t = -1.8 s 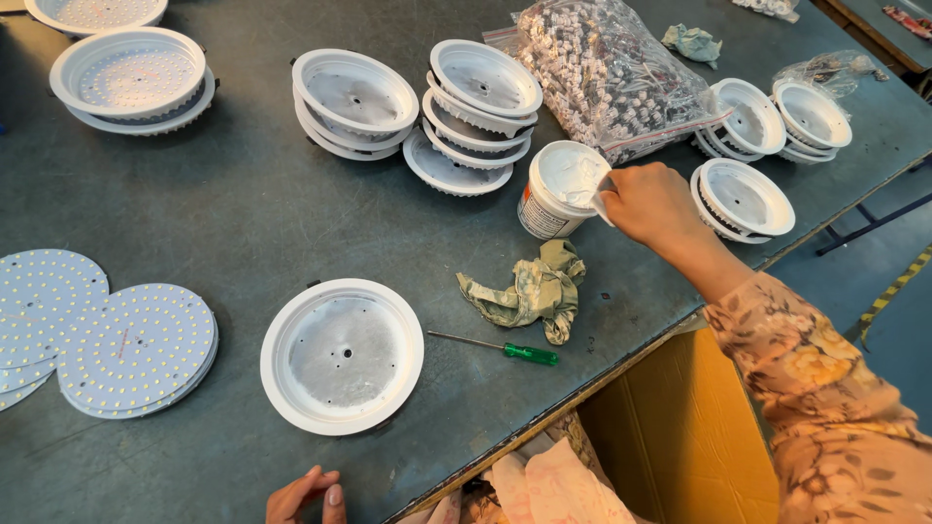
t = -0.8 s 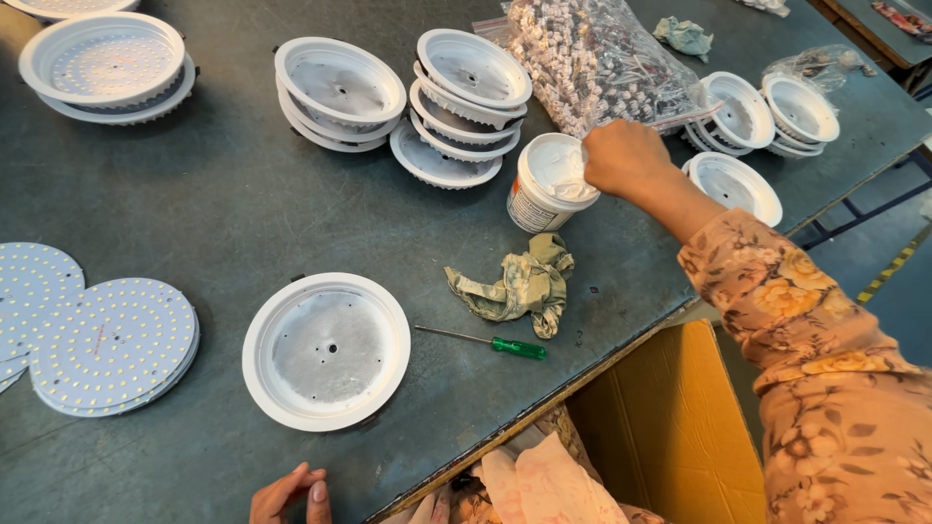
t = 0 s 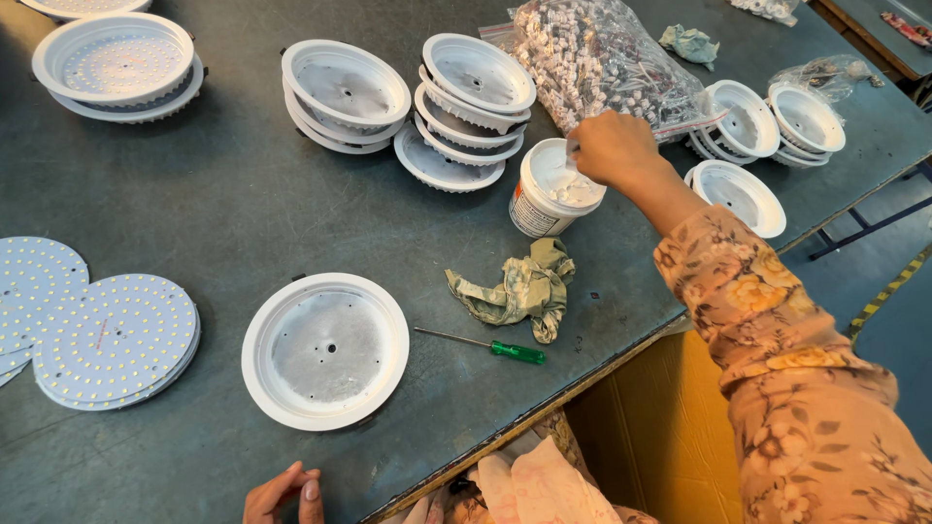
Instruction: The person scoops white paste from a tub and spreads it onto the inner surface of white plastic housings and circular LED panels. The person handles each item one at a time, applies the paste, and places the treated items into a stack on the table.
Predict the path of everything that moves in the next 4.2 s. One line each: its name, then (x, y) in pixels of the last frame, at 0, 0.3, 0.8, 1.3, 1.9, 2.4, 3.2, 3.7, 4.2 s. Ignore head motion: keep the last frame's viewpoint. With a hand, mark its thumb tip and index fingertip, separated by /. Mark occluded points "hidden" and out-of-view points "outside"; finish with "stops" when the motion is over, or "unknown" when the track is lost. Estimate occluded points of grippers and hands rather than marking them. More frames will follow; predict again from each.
small metal paste scraper: (572, 153) (568, 147) (560, 136) (610, 134) (564, 146) (386, 309) (387, 308) (428, 323) (391, 303)
round white light housing: (325, 351) (325, 351) (325, 351) (325, 351) (402, 335) stops
left hand: (310, 479)/(294, 470) (301, 477)/(282, 468) (303, 481)/(285, 470) (231, 419)/(212, 394) (346, 354)/(345, 337) (351, 357)/(340, 331) stops
right hand: (581, 155)/(570, 148) (571, 187)/(571, 184) (563, 138)/(556, 134) (621, 134)/(615, 123) (587, 144)/(580, 132) (403, 306)/(383, 302) (398, 298)/(380, 297) (459, 321)/(431, 324) (407, 295)/(390, 291)

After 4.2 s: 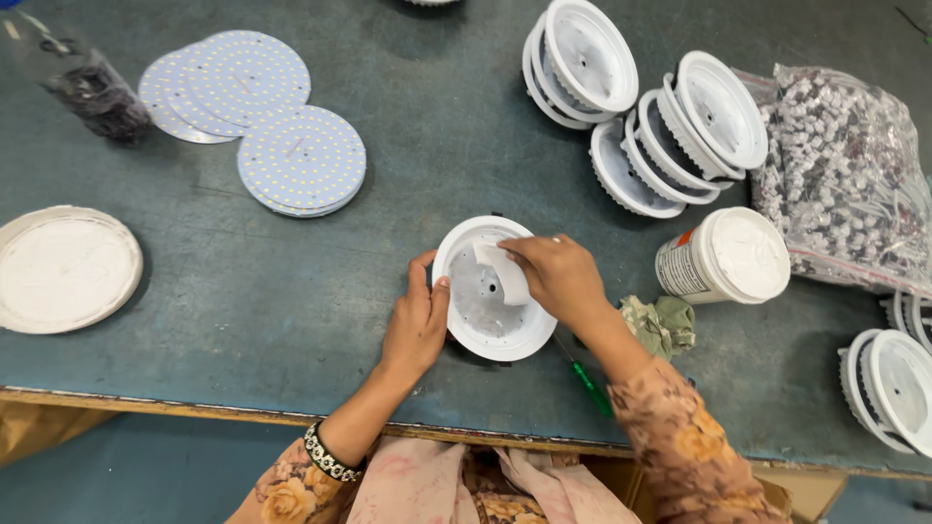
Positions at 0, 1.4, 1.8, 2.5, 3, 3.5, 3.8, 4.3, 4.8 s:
small metal paste scraper: (498, 255) (514, 294) (556, 263) (529, 250) (478, 280) (494, 234) (501, 294) (474, 236) (550, 290)
round white light housing: (494, 288) (491, 285) (486, 254) (495, 268) (491, 271) (485, 270) (484, 269) (484, 273) (474, 274)
left hand: (441, 278)/(436, 255) (432, 272)/(433, 251) (431, 333)/(427, 314) (450, 260)/(436, 238) (444, 276)/(430, 254) (441, 274)/(426, 253) (441, 274)/(426, 254) (440, 272)/(428, 251) (429, 262)/(418, 242)
right hand: (516, 257)/(505, 244) (544, 300)/(516, 290) (562, 269)/(555, 252) (534, 257)/(531, 241) (486, 295)/(476, 276) (507, 245)/(498, 234) (521, 304)/(501, 294) (479, 246)/(473, 231) (560, 291)/(558, 274)

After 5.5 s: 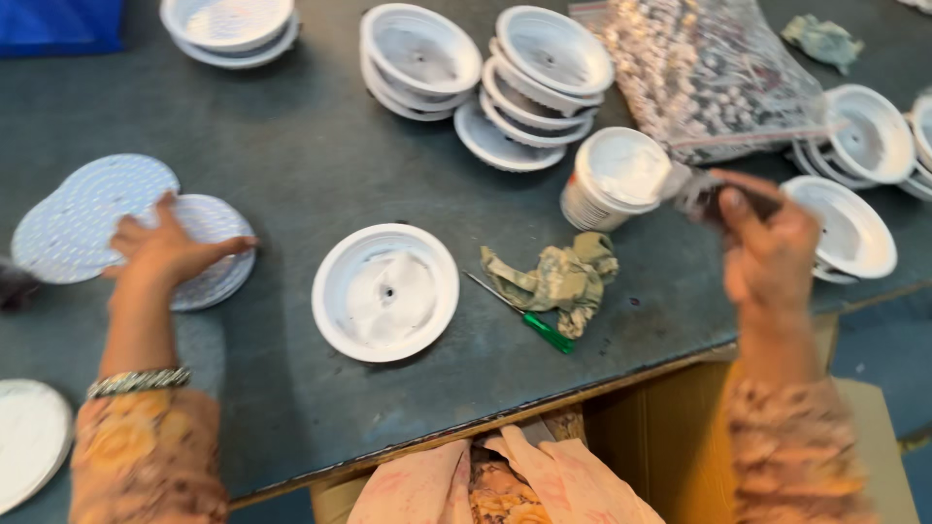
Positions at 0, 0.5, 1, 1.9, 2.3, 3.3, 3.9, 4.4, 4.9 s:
small metal paste scraper: (705, 194) (610, 179) (664, 157) (483, 279) (377, 326) (421, 336) (439, 313) (407, 341) (401, 351)
circular LED panel: (194, 249) (189, 328) (213, 351) (426, 337) (383, 364) (399, 364) (406, 348) (398, 358) (397, 343)
left hand: (255, 247)/(164, 194) (153, 353)/(149, 256) (171, 381)/(187, 277) (356, 336)/(406, 267) (326, 398)/(365, 282) (372, 419)/(378, 282) (427, 429)/(384, 286) (374, 412)/(379, 287) (356, 361)/(394, 297)
right hand: (723, 195)/(720, 175) (635, 182)/(605, 177) (691, 169)/(674, 151) (512, 289)/(496, 263) (418, 348)/(380, 331) (457, 346)/(430, 326) (435, 319)/(426, 300) (417, 351)/(400, 327) (407, 361)/(389, 338)

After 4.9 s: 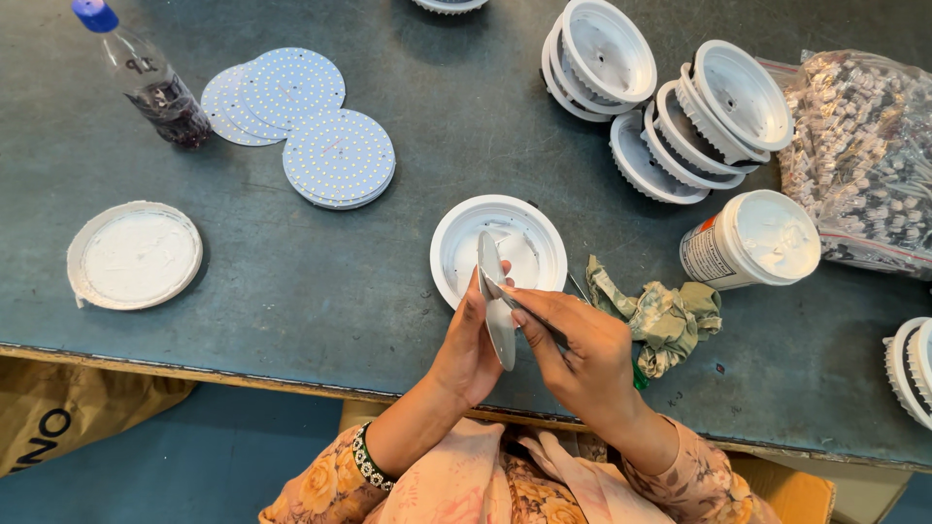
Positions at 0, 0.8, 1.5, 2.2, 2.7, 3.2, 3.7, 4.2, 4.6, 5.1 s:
small metal paste scraper: (517, 304) (499, 329) (532, 335) (511, 326) (492, 335) (505, 364) (525, 273) (512, 293) (507, 337) (504, 302)
circular LED panel: (495, 300) (490, 299) (460, 277) (485, 295) (487, 290) (474, 288) (488, 303) (483, 287) (467, 280) (479, 296)
left hand: (463, 299)/(498, 260) (427, 269)/(504, 269) (395, 265)/(470, 225) (434, 298)/(497, 237) (425, 266)/(502, 248) (418, 261)/(478, 237) (442, 300)/(502, 249) (450, 274)/(486, 224) (434, 266)/(458, 219) (442, 279)/(483, 226)
right hand: (517, 315)/(511, 287) (517, 351)/(503, 329) (557, 351)/(543, 327) (537, 341)/(526, 320) (525, 350)/(508, 345) (531, 380)/(520, 365) (547, 292)/(536, 277) (534, 307)/(521, 289) (545, 355)/(522, 330) (532, 321)/(519, 301)

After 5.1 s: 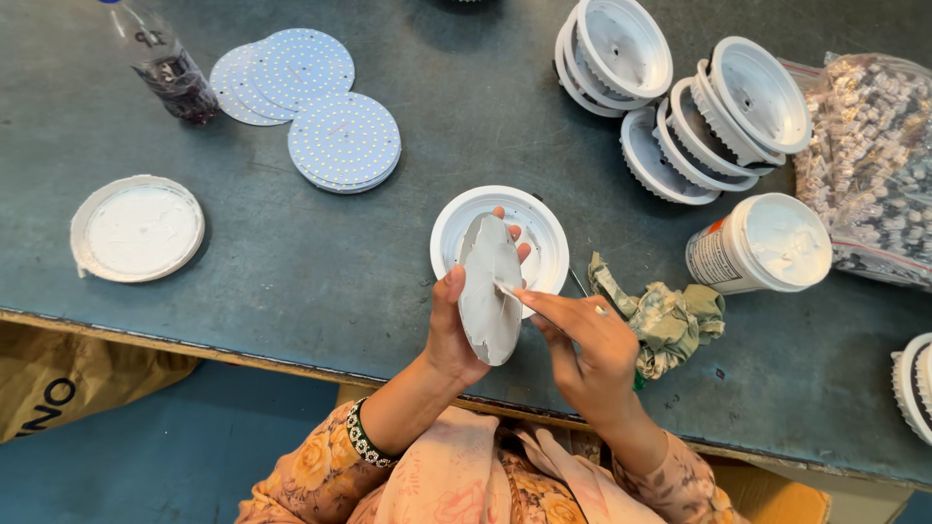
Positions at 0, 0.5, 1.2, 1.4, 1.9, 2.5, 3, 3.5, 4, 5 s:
small metal paste scraper: (514, 295) (503, 326) (546, 323) (551, 321) (507, 358) (651, 335) (630, 338) (596, 324) (585, 331) (574, 296)
round white light housing: (499, 252) (499, 252) (499, 252) (499, 252) (499, 252) (499, 252) (503, 252) outside outside outside
circular LED panel: (489, 288) (487, 280) (468, 281) (477, 286) (463, 272) (499, 254) (502, 250) outside outside hidden
round white light housing: (625, 47) (625, 47) (625, 47) (625, 47) (625, 47) (625, 47) (625, 47) (625, 47) (625, 47) (482, 287)
left hand: (453, 268)/(496, 217) (447, 258)/(486, 211) (411, 254)/(488, 213) (417, 255)/(505, 219) (410, 249)/(477, 209) (511, 276)/(498, 207) (447, 230)/(422, 212) (431, 8)/(418, 5) outside (447, 243)/(433, 262)
right hand: (541, 316)/(529, 295) (531, 351)/(517, 328) (570, 346)/(566, 324) (567, 333)/(562, 314) (544, 375)/(523, 358) (657, 339)/(661, 324) (654, 344)/(647, 336) (621, 318)/(611, 311) (609, 319)/(599, 301) (587, 297)/(577, 286)

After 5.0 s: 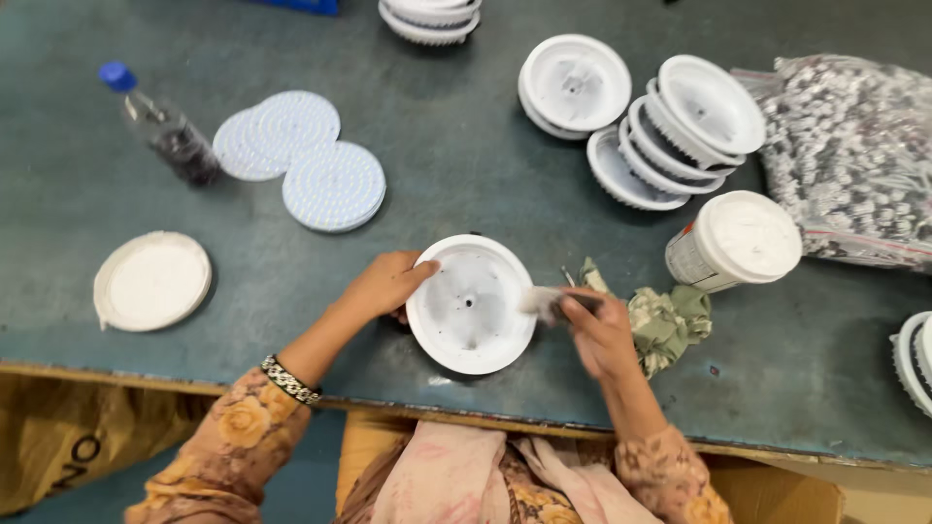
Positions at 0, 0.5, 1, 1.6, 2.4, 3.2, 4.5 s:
small metal paste scraper: (555, 303) (456, 262) (463, 299) (765, 204) (790, 210) (829, 258) (484, 317)
left hand: (433, 265)/(423, 284) (430, 274)/(432, 260) (425, 272)/(427, 257) (416, 275)/(417, 262) (414, 275)/(415, 261) (424, 272)/(424, 258) (427, 270)/(428, 254)
right hand: (567, 303)/(557, 293) (478, 272)/(459, 260) (488, 313)/(466, 300) (786, 213)/(774, 197) (817, 218)/(806, 201) (829, 254)/(831, 248) (513, 333)/(487, 317)

